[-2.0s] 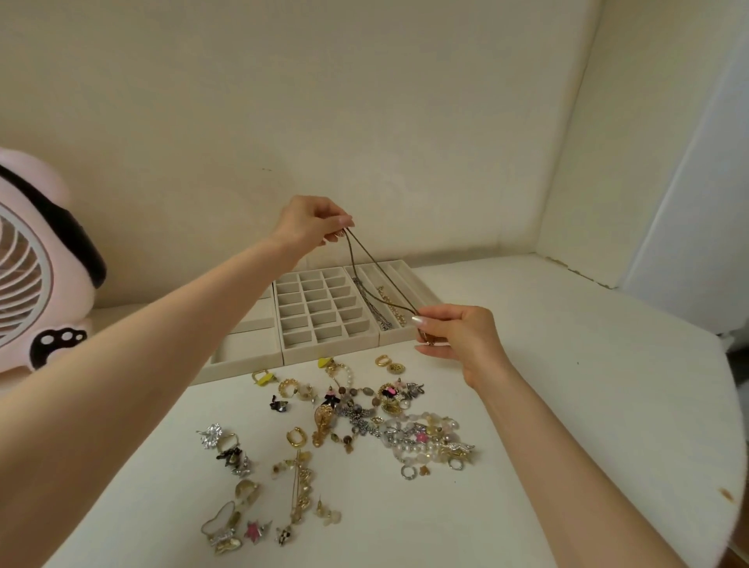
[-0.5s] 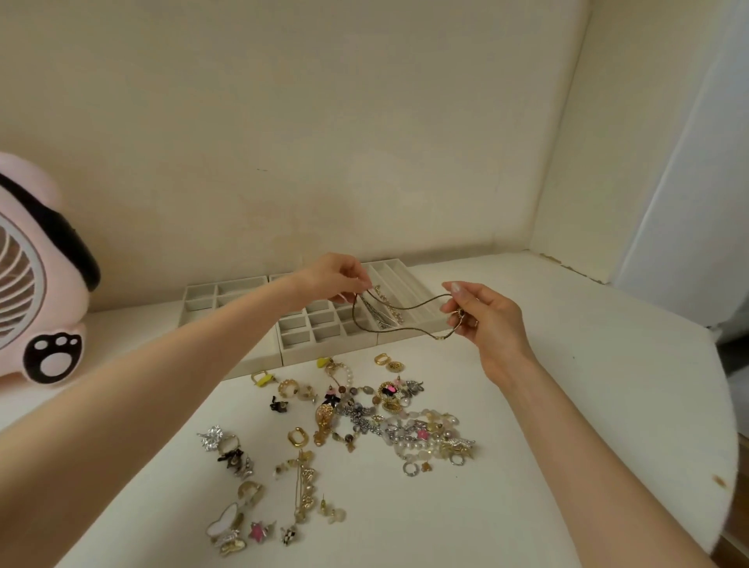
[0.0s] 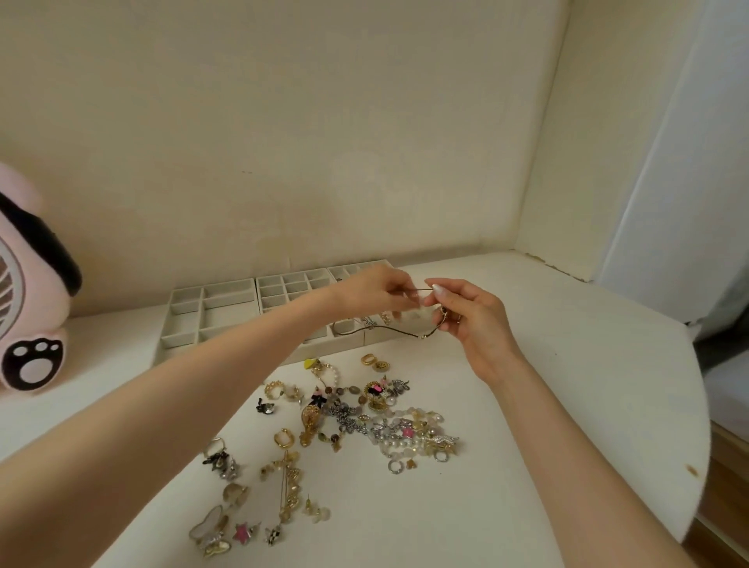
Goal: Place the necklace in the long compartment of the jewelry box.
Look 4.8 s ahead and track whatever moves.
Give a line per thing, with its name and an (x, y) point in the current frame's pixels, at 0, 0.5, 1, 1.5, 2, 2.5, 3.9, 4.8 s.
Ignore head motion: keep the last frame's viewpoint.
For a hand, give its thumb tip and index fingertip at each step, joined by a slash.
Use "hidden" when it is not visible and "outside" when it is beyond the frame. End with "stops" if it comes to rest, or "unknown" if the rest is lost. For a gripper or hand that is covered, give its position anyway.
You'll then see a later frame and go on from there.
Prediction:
brown cord necklace: (396, 319) (396, 292) (392, 286) (386, 297) (387, 319) (404, 306) (385, 266) (382, 264)
left hand: (414, 305)/(416, 302) (349, 244)/(352, 250) (354, 247)/(364, 237) (363, 238)/(359, 238) (407, 262)/(412, 271) (413, 242)/(412, 240) (361, 206)/(360, 204) (345, 207)/(345, 207)
right hand: (432, 292)/(424, 283) (441, 305)/(432, 293) (442, 302)/(437, 297) (434, 328)/(428, 320) (412, 291)/(411, 270) (422, 283)/(414, 294) (404, 320)/(401, 319) (421, 318)/(412, 298)

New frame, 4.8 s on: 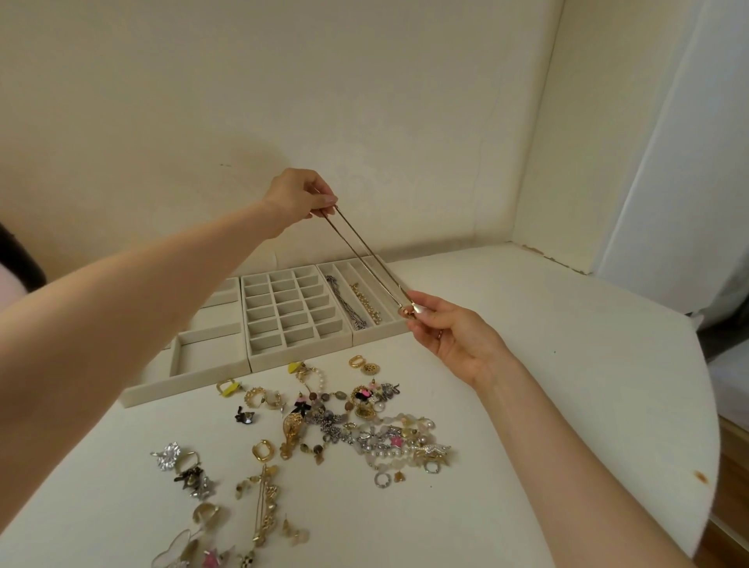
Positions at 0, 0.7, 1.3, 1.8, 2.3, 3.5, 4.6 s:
brown cord necklace: (370, 260) (374, 257) (384, 263) (384, 276) (377, 282) (372, 290) (372, 290)
silver chain necklace with pink charm: (362, 436) (362, 436) (362, 436) (362, 436) (362, 436) (362, 436) (329, 427)
left hand: (331, 200)/(331, 200) (325, 221)/(347, 205) (337, 222)/(328, 232) (353, 222)/(347, 224) (355, 241)/(356, 237) (375, 322)/(375, 319) (318, 366)/(315, 366)
right hand: (412, 317)/(402, 296) (407, 311)/(403, 306) (435, 293)/(431, 292) (430, 316)/(428, 309) (401, 310)/(400, 301) (381, 348)/(378, 343) (327, 436)/(334, 422)

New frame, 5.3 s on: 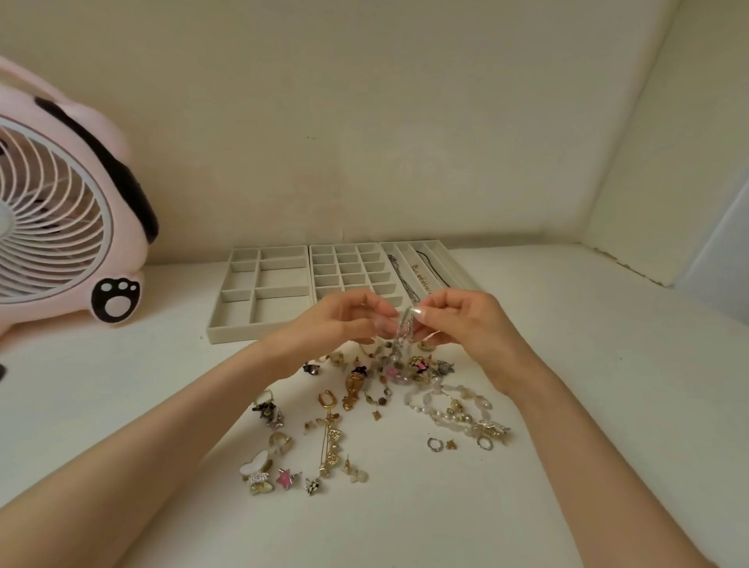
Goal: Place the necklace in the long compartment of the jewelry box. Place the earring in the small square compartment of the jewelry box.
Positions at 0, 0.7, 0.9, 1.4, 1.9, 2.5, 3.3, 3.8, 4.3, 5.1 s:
silver chain necklace with pink charm: (403, 337) (407, 296) (397, 304) (403, 290) (455, 268) (459, 263) (450, 265) (437, 278) stops
left hand: (381, 328)/(395, 318) (370, 286)/(373, 293) (359, 277)/(361, 284) (356, 266)/(358, 266) (420, 230)/(412, 227) (440, 228)/(444, 223) (419, 240)/(419, 234) (359, 290)/(362, 283) (300, 318)/(305, 311) (273, 332)/(278, 327)
right hand: (413, 316)/(410, 319) (428, 300)/(426, 288) (421, 326)/(416, 302) (451, 311)/(448, 299) (489, 290)/(489, 281) (478, 285)/(474, 277) (466, 280)/(459, 280) (382, 306)/(372, 305) (328, 326)/(319, 323) (316, 357)/(312, 350)

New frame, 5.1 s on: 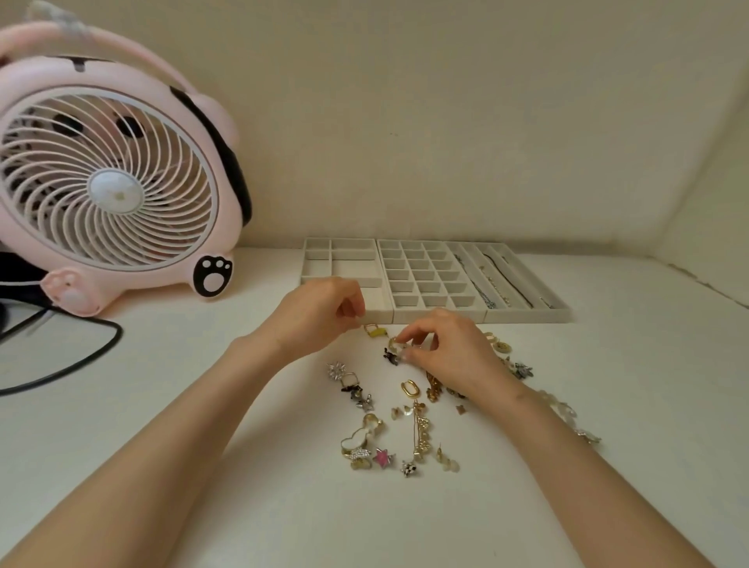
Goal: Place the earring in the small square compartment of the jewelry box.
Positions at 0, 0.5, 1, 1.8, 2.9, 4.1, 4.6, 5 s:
multicolored bead bracelet: (459, 370) (459, 370) (459, 370) (462, 333) (441, 292) (411, 274) (364, 298) (369, 298)
left hand: (357, 319)/(361, 314) (361, 323)/(366, 319) (348, 306)/(353, 299) (444, 329)/(450, 296) (419, 283)/(413, 278) (408, 247)/(425, 256) (386, 247)/(370, 290) (397, 260)/(395, 276)
right hand: (396, 347)/(392, 340) (396, 359)/(386, 351) (479, 308)/(471, 301) (453, 314)/(454, 317) (467, 277)/(464, 258) (462, 293)/(455, 285) (462, 292)/(452, 285) (470, 287)/(461, 282)

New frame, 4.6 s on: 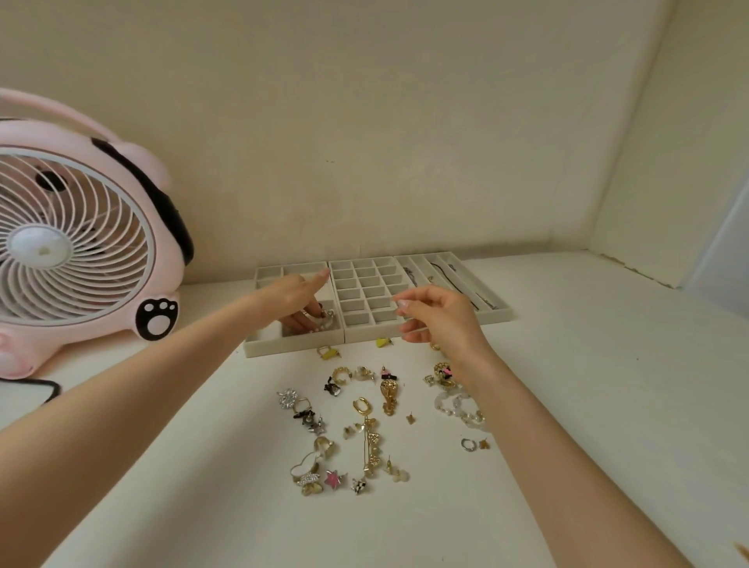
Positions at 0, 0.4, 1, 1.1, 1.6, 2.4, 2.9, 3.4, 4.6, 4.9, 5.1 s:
white pearl bracelet: (459, 406) (459, 406) (489, 410) (489, 410) (429, 311) (427, 294) (382, 290) (316, 281) (303, 293) stops
left hand: (330, 269)/(321, 312) (342, 281)/(342, 296) (467, 410)/(462, 394) (464, 404)/(456, 392) (425, 283)/(426, 296) (417, 300)/(414, 308) (374, 266)/(371, 269) (329, 263)/(323, 263) (368, 320)/(369, 319) (364, 336)/(366, 334) (364, 335)/(366, 326)
right hand: (403, 305)/(394, 299) (409, 300)/(399, 296) (434, 294)/(429, 292) (435, 293)/(428, 292) (429, 267)/(414, 299) (421, 271)/(428, 281) (402, 307)/(399, 293) (414, 305)/(406, 300) (372, 375)/(381, 369) (374, 399)/(375, 383) (378, 385)/(369, 372)

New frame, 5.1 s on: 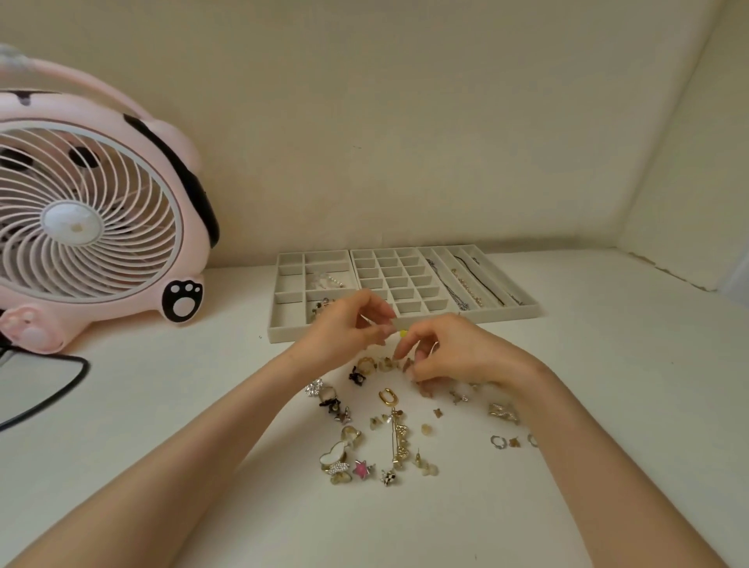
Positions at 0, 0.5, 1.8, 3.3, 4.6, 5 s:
amber and gold brooch: (419, 379) (393, 324) (328, 304) (284, 316) (284, 316) hidden
gold safety-pin brooch with beads: (399, 439) (399, 439) (399, 439) (291, 276) hidden hidden
silver crystal flower earring: (314, 388) (314, 388) (314, 388) (314, 388) (314, 381) (360, 328)
left hand: (392, 326)/(394, 316) (390, 328)/(391, 328) (350, 307)/(352, 308) (294, 263)/(281, 269) (288, 276)/(277, 268) (318, 265)/(316, 265)
right hand: (404, 377)/(395, 363) (402, 325)/(401, 313) (451, 337)/(448, 332) (390, 321)/(385, 321) (309, 378)/(296, 368) (362, 334)/(362, 322)

